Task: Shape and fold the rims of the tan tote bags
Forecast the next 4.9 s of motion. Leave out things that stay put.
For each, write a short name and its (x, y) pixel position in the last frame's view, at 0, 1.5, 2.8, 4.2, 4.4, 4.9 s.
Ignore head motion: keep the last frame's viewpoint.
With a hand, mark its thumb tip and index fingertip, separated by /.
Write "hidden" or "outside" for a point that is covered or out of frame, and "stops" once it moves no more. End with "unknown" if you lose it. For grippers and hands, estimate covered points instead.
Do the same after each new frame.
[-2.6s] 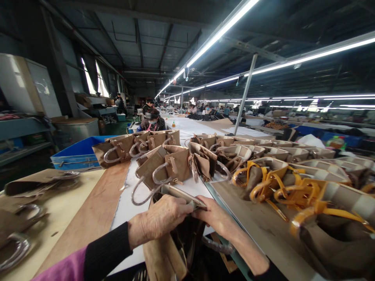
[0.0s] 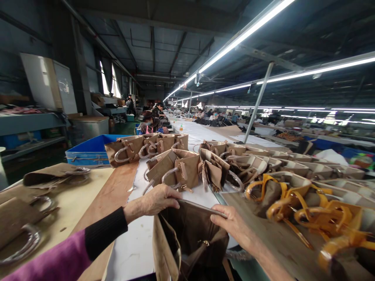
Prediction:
tan tote bag: (189, 240) (183, 239) (187, 243) (186, 241) (184, 237) (178, 239)
left hand: (180, 207)/(180, 210) (179, 202)/(176, 205) (187, 204)/(183, 208) (182, 201)/(183, 204) (173, 201)/(173, 202) (177, 206)/(174, 194)

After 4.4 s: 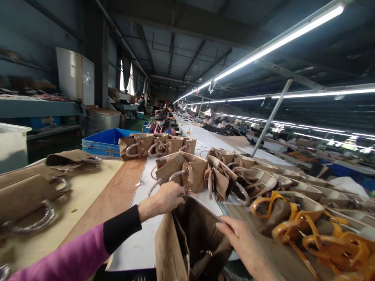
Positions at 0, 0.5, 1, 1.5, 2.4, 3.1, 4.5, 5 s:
tan tote bag: (190, 238) (185, 238) (191, 239) (204, 244) (192, 231) (195, 232) (204, 231) (208, 231)
left hand: (182, 201)/(182, 202) (185, 207)/(183, 195) (187, 216)/(183, 193) (177, 229)/(178, 223) (172, 208)/(174, 209) (172, 203)/(172, 209) (191, 203)/(191, 205) (205, 203)/(203, 205)
right hand: (218, 223)/(220, 235) (187, 199)/(181, 200) (201, 197)/(200, 203) (216, 211)/(218, 215) (217, 214)/(224, 220) (218, 213)/(225, 220) unknown

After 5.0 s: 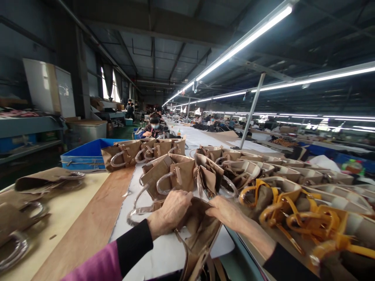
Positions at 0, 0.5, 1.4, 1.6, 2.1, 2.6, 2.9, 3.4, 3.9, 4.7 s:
tan tote bag: (193, 231) (180, 238) (181, 237) (180, 236) (179, 235) (179, 235) (179, 235) (175, 235) (175, 237) (169, 241)
left hand: (189, 203)/(188, 205) (177, 206)/(176, 212) (182, 200)/(181, 207) (184, 200)/(182, 206) (180, 202)/(180, 207) (178, 203)/(180, 208) (179, 202)/(181, 206) (175, 203)/(178, 208) unknown

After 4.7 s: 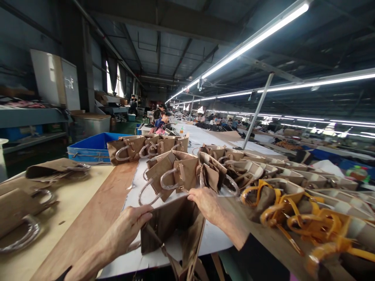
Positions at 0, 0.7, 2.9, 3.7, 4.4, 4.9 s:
tan tote bag: (175, 233) (185, 255) (174, 228) (166, 224) (183, 230) (176, 230)
left hand: (151, 212)/(154, 220) (163, 224)/(164, 235) (157, 190)/(160, 191) (147, 192)/(158, 191) (172, 197)/(184, 194) (170, 201)/(181, 194)
right hand: (189, 195)/(194, 204) (178, 219)/(174, 226) unknown

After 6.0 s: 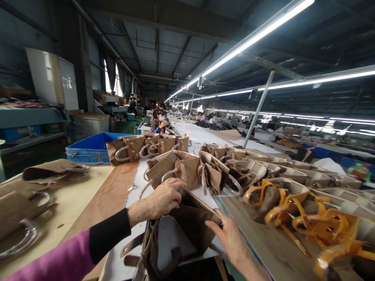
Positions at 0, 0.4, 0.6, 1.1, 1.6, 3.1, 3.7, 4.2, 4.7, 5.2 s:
left hand: (179, 205)/(179, 209) (177, 203)/(178, 208) (177, 200)/(177, 205) (177, 196)/(177, 201) (176, 196)/(176, 201) (176, 195)/(178, 200) (177, 195)/(179, 201) (177, 195)/(179, 200) (177, 194)/(179, 200) (175, 200)/(177, 205)
right hand: (208, 221)/(208, 220) (208, 221)/(207, 218) (209, 220)/(210, 206) (207, 215)/(207, 211) (207, 212)/(208, 218) (203, 208)/(205, 207) (205, 205)/(205, 211) (205, 206)/(205, 214) (204, 209)/(204, 206) (205, 209)/(198, 205)

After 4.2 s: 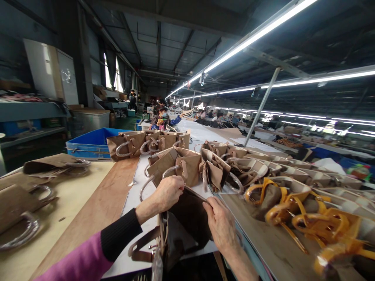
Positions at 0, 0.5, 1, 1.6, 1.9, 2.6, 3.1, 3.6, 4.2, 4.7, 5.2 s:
right hand: (207, 202)/(207, 211) (206, 206)/(206, 203) (206, 206)/(200, 201) (207, 208)/(201, 204) (207, 206)/(203, 207) (208, 207)/(205, 212) (207, 206)/(207, 216) (206, 205)/(207, 214) (204, 205)/(202, 205) (202, 216)/(207, 199) (206, 208)/(206, 212)

